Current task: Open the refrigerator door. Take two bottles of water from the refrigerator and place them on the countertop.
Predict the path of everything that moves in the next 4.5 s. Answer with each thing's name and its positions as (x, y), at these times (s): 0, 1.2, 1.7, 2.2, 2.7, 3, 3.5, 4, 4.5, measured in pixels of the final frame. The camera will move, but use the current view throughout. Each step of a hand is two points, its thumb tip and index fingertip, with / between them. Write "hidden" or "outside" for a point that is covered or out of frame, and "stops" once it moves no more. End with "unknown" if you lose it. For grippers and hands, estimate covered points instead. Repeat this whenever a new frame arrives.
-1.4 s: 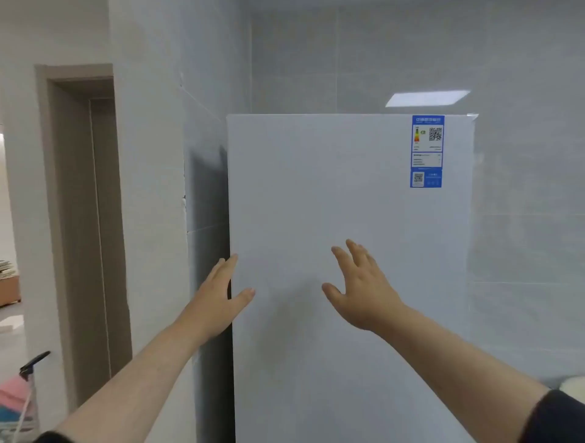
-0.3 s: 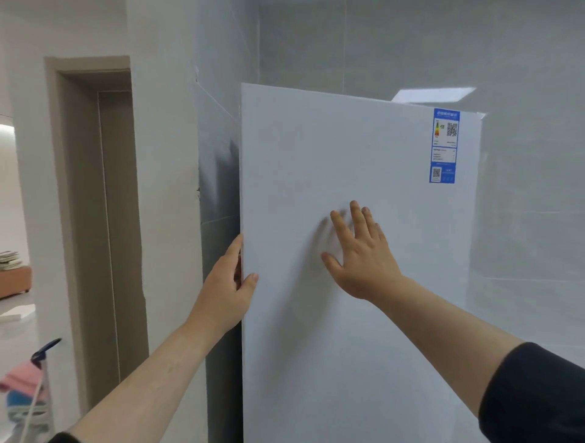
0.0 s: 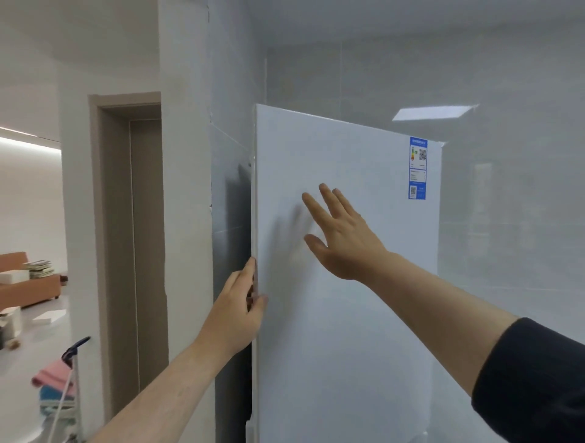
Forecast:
white refrigerator door: (347, 306) (469, 336) (509, 327) (524, 306) stops
left hand: (266, 292)/(254, 254) (358, 252)/(327, 182) (384, 250)/(343, 181) (354, 261)/(321, 196) (307, 283)/(287, 241) (297, 268)/(282, 243) (298, 270)/(296, 260) (300, 275)/(293, 271) (298, 283)/(292, 275)
right hand: (309, 232)/(308, 189) outside outside (530, 277)/(520, 217) (382, 289)/(386, 258) (325, 271)/(333, 250) (313, 270)/(318, 260) (305, 271)/(311, 258) (308, 280)/(313, 272)

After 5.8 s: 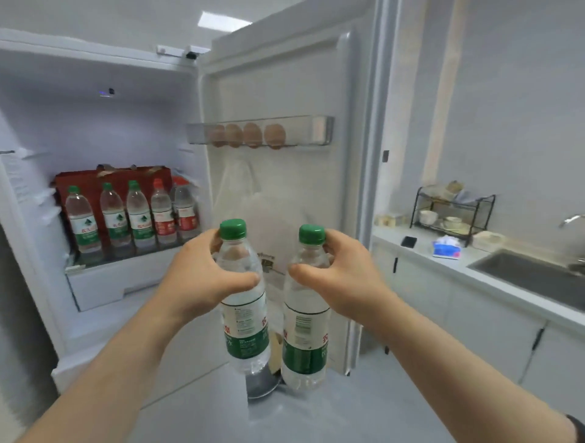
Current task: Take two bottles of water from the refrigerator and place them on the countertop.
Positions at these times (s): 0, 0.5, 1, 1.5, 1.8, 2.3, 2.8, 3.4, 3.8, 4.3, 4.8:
green-capped water bottle: (242, 300) (522, 322) outside outside outside outside outside outside outside outside outside
green-capped water bottle: (306, 311) outside outside outside outside outside outside outside outside outside outside
left hand: (258, 280)/(247, 251) (552, 307)/(550, 267) outside outside outside outside outside outside outside outside outside
right hand: (288, 267)/(293, 247) outside outside outside outside outside outside outside outside outside outside

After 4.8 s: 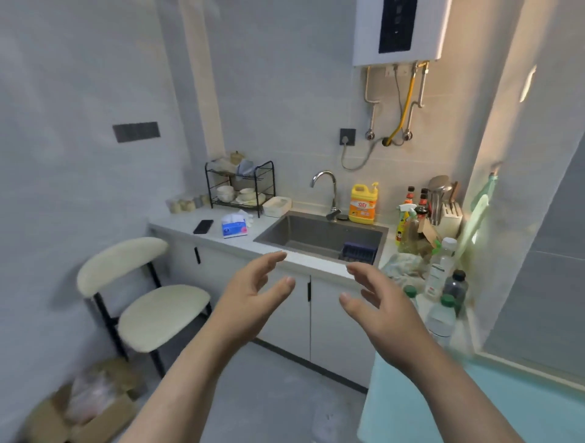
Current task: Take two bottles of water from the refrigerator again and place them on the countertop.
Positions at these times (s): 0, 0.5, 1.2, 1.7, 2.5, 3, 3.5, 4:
right hand: (339, 292)/(345, 258) outside unknown

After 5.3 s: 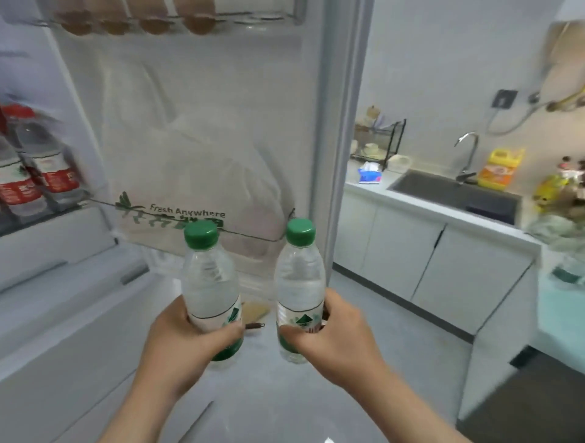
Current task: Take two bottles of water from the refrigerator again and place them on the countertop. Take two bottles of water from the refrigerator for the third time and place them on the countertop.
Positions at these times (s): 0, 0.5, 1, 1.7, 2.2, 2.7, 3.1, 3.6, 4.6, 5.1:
green-capped water bottle: (213, 294) (463, 280) outside outside outside outside outside outside outside hidden
green-capped water bottle: (300, 291) outside outside outside outside outside outside outside outside hidden
left hand: (247, 331)/(230, 309) (497, 323)/(478, 301) outside outside outside outside outside outside (574, 260)/(551, 237) (450, 366)/(405, 333)
right hand: (282, 327)/(296, 305) (555, 342)/(568, 330) outside outside outside outside outside outside (576, 271)/outside (463, 341)/(459, 303)

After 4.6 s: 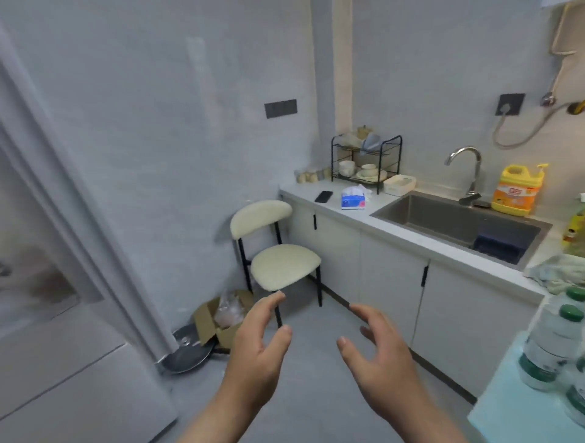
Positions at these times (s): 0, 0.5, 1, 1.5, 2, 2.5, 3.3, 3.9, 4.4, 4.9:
left hand: (288, 328)/(289, 294) outside outside outside outside outside outside outside outside outside
right hand: (337, 338)/(348, 307) (15, 432)/(18, 385) outside outside outside outside outside outside outside outside

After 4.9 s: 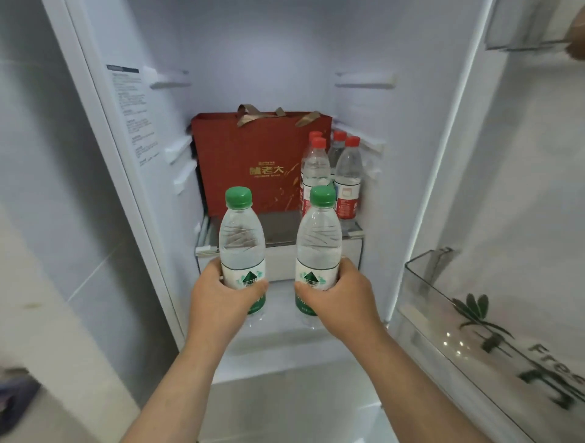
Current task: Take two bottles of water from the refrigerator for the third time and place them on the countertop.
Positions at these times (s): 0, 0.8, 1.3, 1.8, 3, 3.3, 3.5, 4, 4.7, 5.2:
green-capped water bottle: (243, 253) (260, 404) outside hidden hidden hidden hidden hidden hidden hidden
green-capped water bottle: (318, 254) outside hidden hidden hidden hidden hidden hidden hidden hidden
left hand: (268, 283)/(245, 259) outside/(265, 427) outside unknown
right hand: (296, 285)/(317, 267) outside outside unknown

